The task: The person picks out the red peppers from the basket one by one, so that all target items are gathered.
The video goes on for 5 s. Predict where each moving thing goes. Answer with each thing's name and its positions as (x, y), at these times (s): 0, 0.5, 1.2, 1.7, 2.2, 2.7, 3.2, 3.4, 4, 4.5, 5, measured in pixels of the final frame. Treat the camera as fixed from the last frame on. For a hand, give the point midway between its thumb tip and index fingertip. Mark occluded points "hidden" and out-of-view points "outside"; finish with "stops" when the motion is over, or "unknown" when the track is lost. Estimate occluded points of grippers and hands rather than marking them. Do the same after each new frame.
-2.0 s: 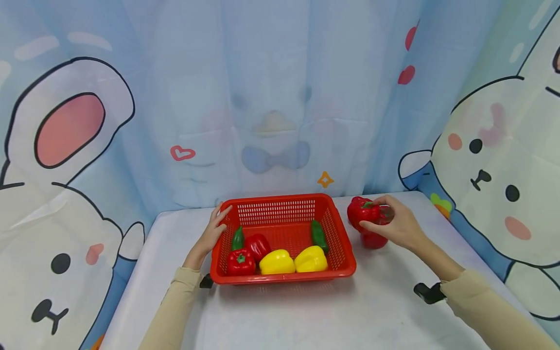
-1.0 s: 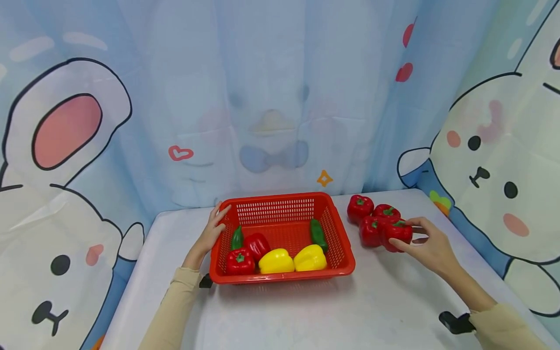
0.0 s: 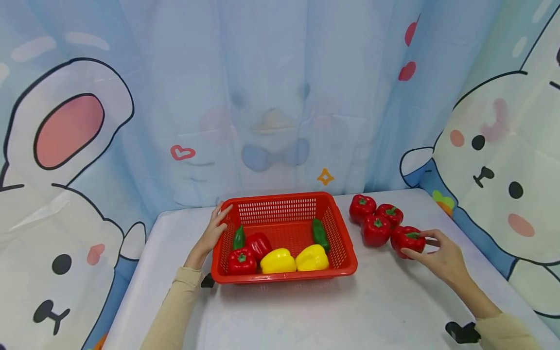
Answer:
right hand: (423, 239) (419, 240) (417, 238) (418, 238) (421, 220) (381, 204) (310, 202) (293, 206) (273, 220) (270, 235) (270, 235)

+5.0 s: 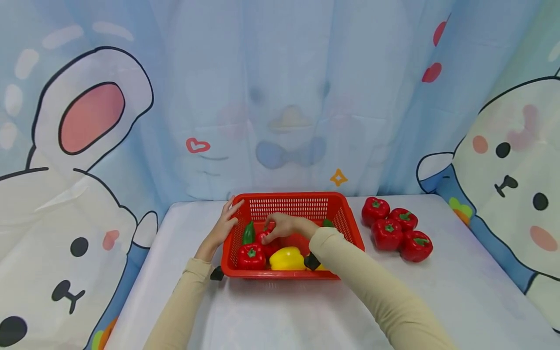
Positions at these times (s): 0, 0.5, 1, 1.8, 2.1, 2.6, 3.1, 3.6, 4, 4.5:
red bell pepper: (270, 241) (268, 237) (275, 227) (314, 217) (323, 219) (336, 220) (341, 222) (353, 221) (368, 225) (384, 234)
right hand: (279, 233) (283, 232) (289, 224) (327, 215) (337, 215) (349, 217) (354, 217) (368, 216) (383, 219) (398, 228)

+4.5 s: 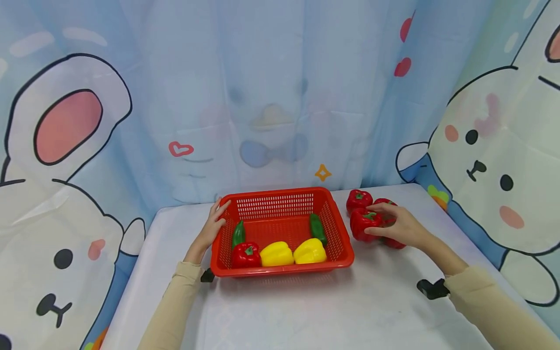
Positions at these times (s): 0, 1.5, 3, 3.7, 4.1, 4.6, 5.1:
red bell pepper: (367, 224) (374, 243) (380, 248) stops
right hand: (380, 217) (388, 241) (383, 229) (322, 213) (293, 220) (271, 226) (259, 240)

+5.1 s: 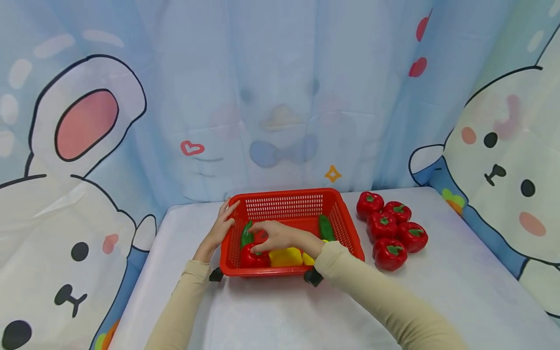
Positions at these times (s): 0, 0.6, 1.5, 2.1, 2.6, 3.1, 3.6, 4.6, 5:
red bell pepper: (255, 256) (254, 254) (258, 242) (267, 237) (279, 229) (290, 225) (298, 224) (318, 221) (321, 221)
right hand: (267, 240) (265, 252) (270, 237) (279, 234) (290, 225) (301, 221) (310, 220) (331, 217) (335, 216)

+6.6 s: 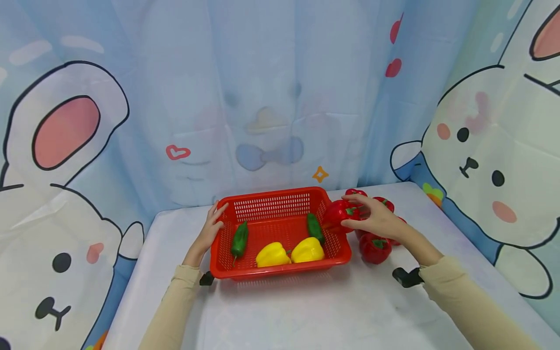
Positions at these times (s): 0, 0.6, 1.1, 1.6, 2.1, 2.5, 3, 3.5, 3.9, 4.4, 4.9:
red bell pepper: (341, 216) (358, 215) (374, 219) (391, 224) (404, 232) (407, 239) (411, 241) (414, 249) (412, 252) stops
right hand: (357, 210) (373, 208) (390, 212) (408, 217) (419, 225) (421, 231) (424, 233) (425, 240) (422, 244) stops

